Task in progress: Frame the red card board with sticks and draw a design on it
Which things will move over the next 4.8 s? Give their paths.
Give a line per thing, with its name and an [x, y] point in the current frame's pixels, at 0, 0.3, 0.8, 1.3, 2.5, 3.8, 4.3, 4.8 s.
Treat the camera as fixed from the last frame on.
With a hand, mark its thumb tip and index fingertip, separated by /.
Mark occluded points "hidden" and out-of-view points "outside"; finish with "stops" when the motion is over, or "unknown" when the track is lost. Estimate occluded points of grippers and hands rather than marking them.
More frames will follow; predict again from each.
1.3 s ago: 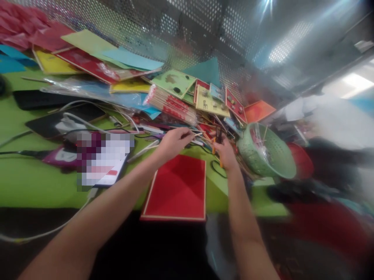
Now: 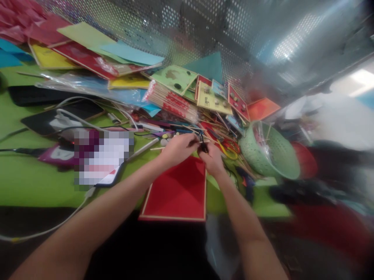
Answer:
orange-handled cutting pliers: [203, 145] [203, 144] [203, 144] [204, 145] [201, 148] [203, 141] [206, 141] [226, 139]
thin wooden stick: [197, 140] [197, 140] [198, 141] [198, 141] [195, 129] [198, 135] stops
left hand: [196, 144]/[197, 146] [194, 143]/[195, 146] [196, 144]/[194, 149] [197, 144]/[195, 150] [202, 138]/[194, 137] [194, 137]/[193, 139] [192, 137]/[190, 140] [191, 140]/[197, 140]
right hand: [198, 150]/[198, 149] [196, 149]/[197, 144] [196, 150]/[198, 145] [198, 151]/[199, 149] [190, 159]/[193, 136] [197, 155]/[197, 142] [200, 151]/[199, 142] [219, 141]/[230, 131]

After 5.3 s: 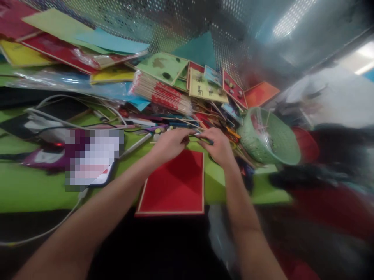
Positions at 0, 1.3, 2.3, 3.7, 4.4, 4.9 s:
thin wooden stick: [195, 135] [182, 150] [185, 150] [186, 149] [186, 148] [193, 135]
blue hot glue gun: [248, 176] [248, 176] [248, 176] [248, 176] [248, 169] [251, 167]
left hand: [184, 141]/[195, 134] [164, 144]/[166, 144] [163, 145]/[164, 146] [169, 146]/[169, 147] [169, 144]/[169, 146] [172, 137]/[176, 137]
right hand: [200, 139]/[197, 138] [197, 151]/[195, 153] [202, 152]/[200, 154] [223, 170]/[221, 168] [250, 177]/[257, 174] [252, 178]/[249, 176]

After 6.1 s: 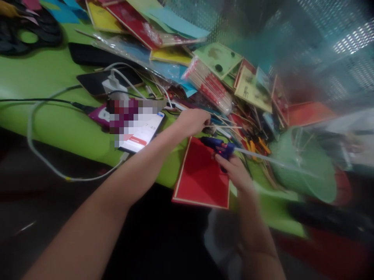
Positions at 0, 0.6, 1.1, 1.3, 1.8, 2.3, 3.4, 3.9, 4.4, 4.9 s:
blue hot glue gun: [220, 148] [216, 146] [215, 146] [215, 146] [215, 146] [214, 146] [221, 148] [221, 148] [221, 148] [229, 151]
right hand: [214, 154]/[210, 154] [209, 152]/[205, 148] [209, 153]/[206, 145] [209, 153]/[206, 145] [209, 153]/[206, 145] [208, 153]/[204, 147] [214, 154]/[211, 150] [214, 155]/[212, 149] [214, 155]/[211, 149] [220, 157]/[217, 152]

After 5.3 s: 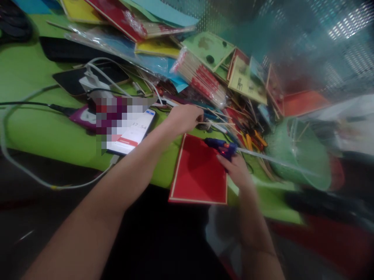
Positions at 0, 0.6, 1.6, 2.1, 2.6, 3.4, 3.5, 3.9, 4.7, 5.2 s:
blue hot glue gun: [223, 147] [220, 146] [225, 148] [222, 147] [226, 148] [233, 151] [231, 151] [234, 151] [232, 150] [241, 154]
right hand: [216, 154]/[214, 150] [213, 153]/[210, 149] [218, 153]/[215, 148] [215, 152]/[211, 146] [219, 154]/[216, 150] [225, 156]/[222, 155] [225, 156]/[221, 154] [227, 157]/[223, 154] [225, 156]/[223, 156] [233, 159]/[233, 164]

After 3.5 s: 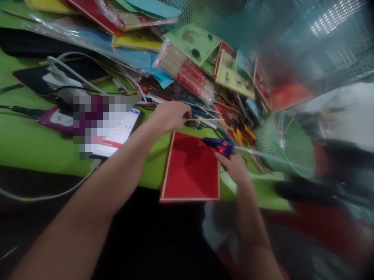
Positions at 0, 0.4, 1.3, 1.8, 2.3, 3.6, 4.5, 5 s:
blue hot glue gun: [221, 146] [224, 147] [222, 146] [231, 149] hidden [232, 149] [237, 151] [238, 152]
right hand: [215, 152]/[212, 150] [217, 153]/[214, 150] [216, 152]/[214, 152] [224, 155]/[224, 159] unknown

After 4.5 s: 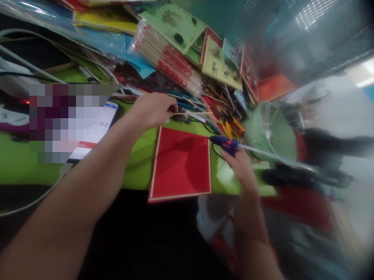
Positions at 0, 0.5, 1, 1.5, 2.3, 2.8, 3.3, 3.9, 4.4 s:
thin wooden stick: [192, 114] [193, 114] [193, 113] [192, 114] [190, 114] [192, 113] [196, 123] [185, 132] [182, 130]
blue hot glue gun: [227, 145] [227, 145] [227, 145] [226, 145] [257, 160] [251, 163] stops
left hand: [171, 113]/[175, 112] [171, 113]/[175, 112] [171, 113]/[174, 112] [171, 114]/[174, 112] [173, 113]/[173, 112] [174, 114]/[174, 113] [179, 122]/[178, 123] [173, 124]/[177, 126] [166, 119]/[169, 120]
right hand: [220, 150]/[219, 151] [219, 150]/[219, 149] [220, 151]/[219, 151] [220, 152]/[220, 153] [256, 160]/[247, 161] [250, 161]/[243, 166] [244, 149]/[239, 145] [199, 134]/[196, 136] [196, 134]/[192, 135]

